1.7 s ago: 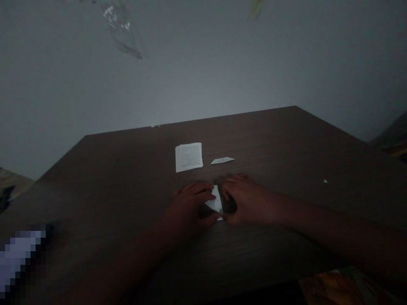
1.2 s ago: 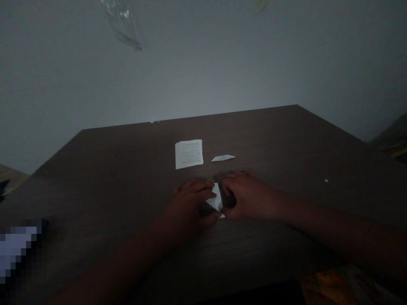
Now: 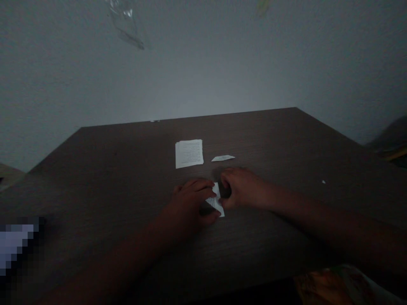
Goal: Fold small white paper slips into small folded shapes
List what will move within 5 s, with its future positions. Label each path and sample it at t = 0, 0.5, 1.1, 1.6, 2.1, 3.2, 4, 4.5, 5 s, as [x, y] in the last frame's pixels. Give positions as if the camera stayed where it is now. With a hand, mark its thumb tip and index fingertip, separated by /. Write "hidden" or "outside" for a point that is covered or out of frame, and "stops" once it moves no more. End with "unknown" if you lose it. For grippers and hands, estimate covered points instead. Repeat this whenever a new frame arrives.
left hand: [212, 214]/[218, 201] [210, 213]/[217, 200] [210, 214]/[217, 201] [210, 214]/[216, 201] [211, 213]/[217, 198] [211, 213]/[217, 199] [200, 208]/[216, 200] [202, 208]/[210, 193] [201, 204]/[211, 195]
right hand: [221, 205]/[224, 193] [218, 187]/[223, 180] [222, 202]/[226, 192] [222, 205]/[224, 193] [218, 182]/[224, 177] [220, 190]/[224, 183] [219, 205]/[213, 195] [220, 204]/[221, 199] [222, 202]/[221, 197]

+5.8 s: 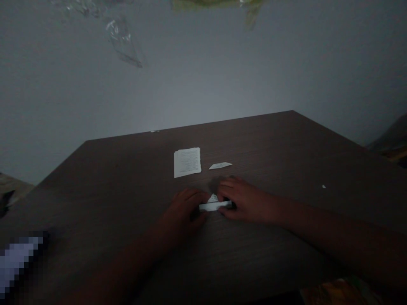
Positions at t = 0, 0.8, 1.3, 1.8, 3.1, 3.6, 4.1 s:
left hand: [202, 214]/[210, 206] [201, 209]/[209, 204] [199, 208]/[210, 206] [200, 211]/[208, 206] [201, 210]/[206, 213] [200, 210]/[207, 208] [203, 211]/[209, 214]
right hand: [220, 210]/[220, 207] [217, 205]/[217, 210] [216, 213]/[212, 219] [217, 214]/[218, 211] [211, 213]/[213, 211] [215, 206]/[218, 210] [215, 209]/[213, 214]

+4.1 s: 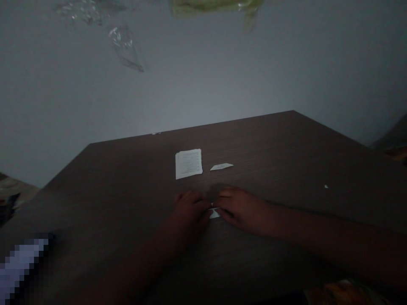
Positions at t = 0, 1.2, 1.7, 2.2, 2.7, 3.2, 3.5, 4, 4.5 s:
left hand: [205, 212]/[211, 215] [197, 212]/[201, 214] [202, 217]/[204, 215] [206, 219]/[213, 214] [199, 211]/[210, 211] [200, 205]/[204, 212] [202, 206]/[206, 212] [202, 206]/[203, 209] [202, 207]/[210, 211]
right hand: [217, 210]/[215, 215] [223, 210]/[223, 213] [227, 211]/[228, 213] [227, 213]/[226, 213] [222, 208]/[224, 214] [221, 210]/[224, 213] [215, 209]/[217, 212] stops

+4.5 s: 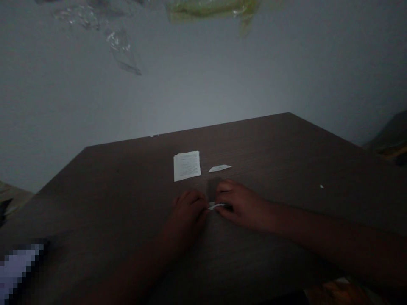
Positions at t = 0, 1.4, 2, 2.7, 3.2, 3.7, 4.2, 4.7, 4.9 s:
small white folded paper slip: [213, 206] [211, 196] [211, 195] [211, 195] [211, 196] [210, 197] [208, 196] [208, 196] [210, 198]
left hand: [201, 209]/[209, 212] [196, 208]/[204, 205] [200, 203]/[206, 204] [199, 202]/[203, 207] [199, 200]/[205, 203] [199, 201]/[205, 200] [196, 198]/[203, 196] [195, 200]/[202, 199] [195, 203]/[209, 197]
right hand: [214, 208]/[218, 213] [221, 197]/[220, 198] [215, 194]/[218, 200] [220, 193]/[219, 199] [223, 196]/[220, 199] [225, 196]/[220, 202] [215, 197]/[210, 201] [216, 199]/[212, 204] [216, 202]/[212, 207]

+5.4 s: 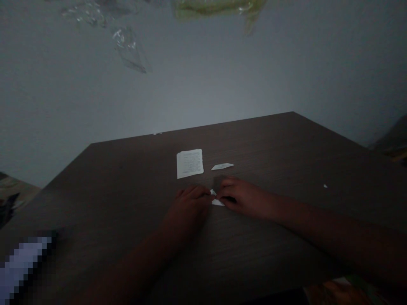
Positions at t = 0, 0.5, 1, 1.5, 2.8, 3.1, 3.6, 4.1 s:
left hand: [202, 203]/[215, 201] [204, 205]/[216, 202] [205, 206]/[215, 201] [210, 217]/[215, 206] [207, 211]/[217, 203] stops

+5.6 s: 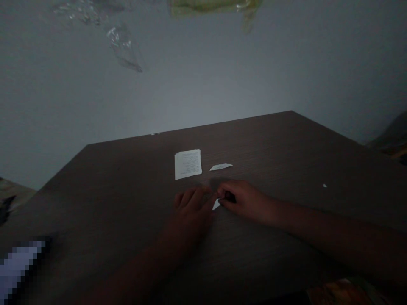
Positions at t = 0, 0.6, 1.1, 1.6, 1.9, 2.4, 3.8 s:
small white folded paper slip: [216, 204] [215, 199] [208, 193] stops
left hand: [206, 210]/[218, 199] [208, 216]/[219, 210] [208, 217]/[218, 208] [206, 220]/[218, 211] [206, 221]/[219, 209] [206, 223]/[220, 205] [203, 225]/[223, 206]
right hand: [221, 201]/[219, 202] [221, 201]/[220, 206] [219, 207]/[216, 215] [224, 211]/[223, 222] [225, 214]/[220, 219] [216, 231]/[213, 228] [218, 202]/[218, 207]

